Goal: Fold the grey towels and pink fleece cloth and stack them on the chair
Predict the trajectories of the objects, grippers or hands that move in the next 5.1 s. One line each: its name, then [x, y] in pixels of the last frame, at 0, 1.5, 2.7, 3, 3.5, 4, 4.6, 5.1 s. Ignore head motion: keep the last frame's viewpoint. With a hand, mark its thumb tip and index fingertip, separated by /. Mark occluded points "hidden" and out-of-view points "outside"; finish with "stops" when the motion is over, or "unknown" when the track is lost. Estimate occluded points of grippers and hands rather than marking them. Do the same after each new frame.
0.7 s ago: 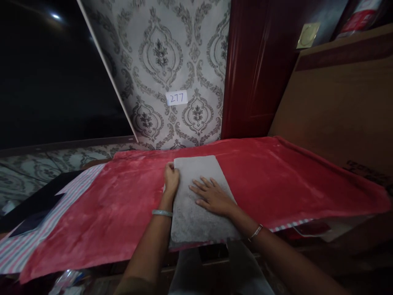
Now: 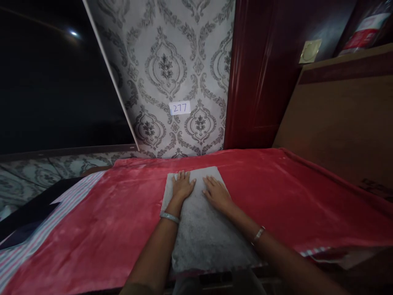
right hand: [203, 192]/[201, 181] [188, 214]/[184, 198] [218, 244]/[208, 232] [217, 244]/[206, 230] [215, 242]/[204, 227] [216, 242]/[204, 227] [216, 244]/[205, 228] [186, 237]/[179, 217]

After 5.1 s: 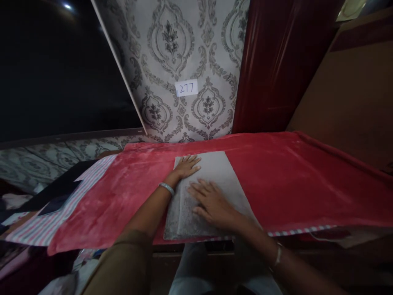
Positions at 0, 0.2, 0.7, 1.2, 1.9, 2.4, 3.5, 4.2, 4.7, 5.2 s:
left hand: [200, 167]/[200, 159] [199, 165]/[199, 158] [195, 161]/[192, 154] [204, 207]/[198, 185] [193, 201]/[191, 186] [191, 199]/[191, 185] [195, 197]/[193, 185] [173, 204]/[172, 193] [173, 199]/[170, 189] unknown
right hand: [194, 211]/[187, 194] [184, 226]/[176, 206] [190, 264]/[178, 231] [207, 185]/[200, 175] [188, 176]/[183, 167] [188, 159]/[188, 152] [224, 206]/[218, 191] [250, 203]/[247, 190] [244, 196]/[241, 184] [243, 192]/[235, 182]

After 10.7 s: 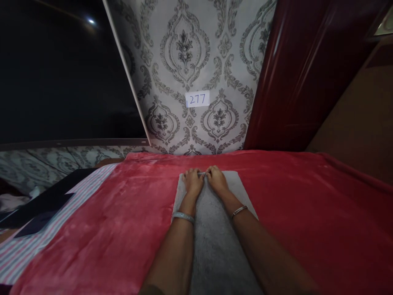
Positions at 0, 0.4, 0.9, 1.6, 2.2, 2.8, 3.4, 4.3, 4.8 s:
left hand: [201, 175]/[200, 173] [203, 175]/[203, 174] [202, 175]/[204, 175] [199, 173]/[200, 171] [195, 173]/[196, 166] [202, 176]/[198, 170] [208, 215]/[208, 196] [193, 258]/[194, 231] [163, 258]/[163, 232]
right hand: [208, 173]/[206, 175] [208, 173]/[206, 174] [208, 173]/[206, 174] [211, 169]/[207, 170] [215, 174]/[210, 166] [215, 179]/[217, 170] [219, 186]/[219, 177] [230, 268]/[221, 239] [238, 263]/[226, 239]

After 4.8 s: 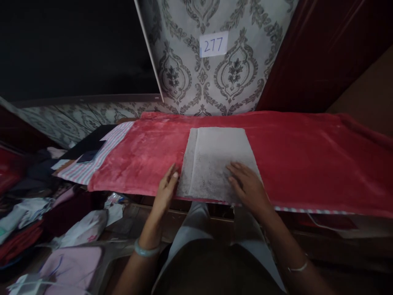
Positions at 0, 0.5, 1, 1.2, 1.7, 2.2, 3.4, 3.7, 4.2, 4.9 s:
left hand: [178, 173]/[176, 164] [188, 176]/[184, 166] [187, 178]/[189, 174] [185, 185]/[188, 173] [187, 191]/[187, 179] [181, 195]/[186, 183] [208, 179]/[210, 169] [217, 178]/[213, 163] [213, 162]/[216, 151] [214, 153]/[206, 142]
right hand: [230, 179]/[223, 169] [218, 181]/[213, 169] [216, 185]/[211, 171] [203, 197]/[195, 180] [205, 180]/[197, 177] [205, 194]/[194, 188] [218, 176]/[217, 163] [222, 176]/[219, 163] [222, 174]/[218, 160] [224, 160]/[224, 148]

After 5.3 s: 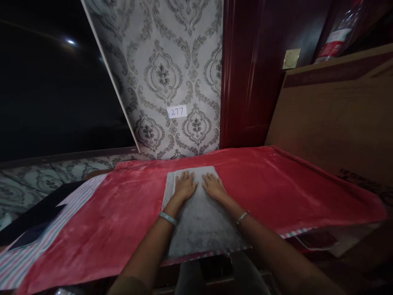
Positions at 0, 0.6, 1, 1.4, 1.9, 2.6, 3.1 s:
right hand: [203, 185]/[202, 176] [203, 182]/[205, 173] [217, 223]/[214, 205] [233, 239]/[224, 223] [221, 233]/[213, 217] [245, 220]/[235, 205] [244, 227]/[230, 209]

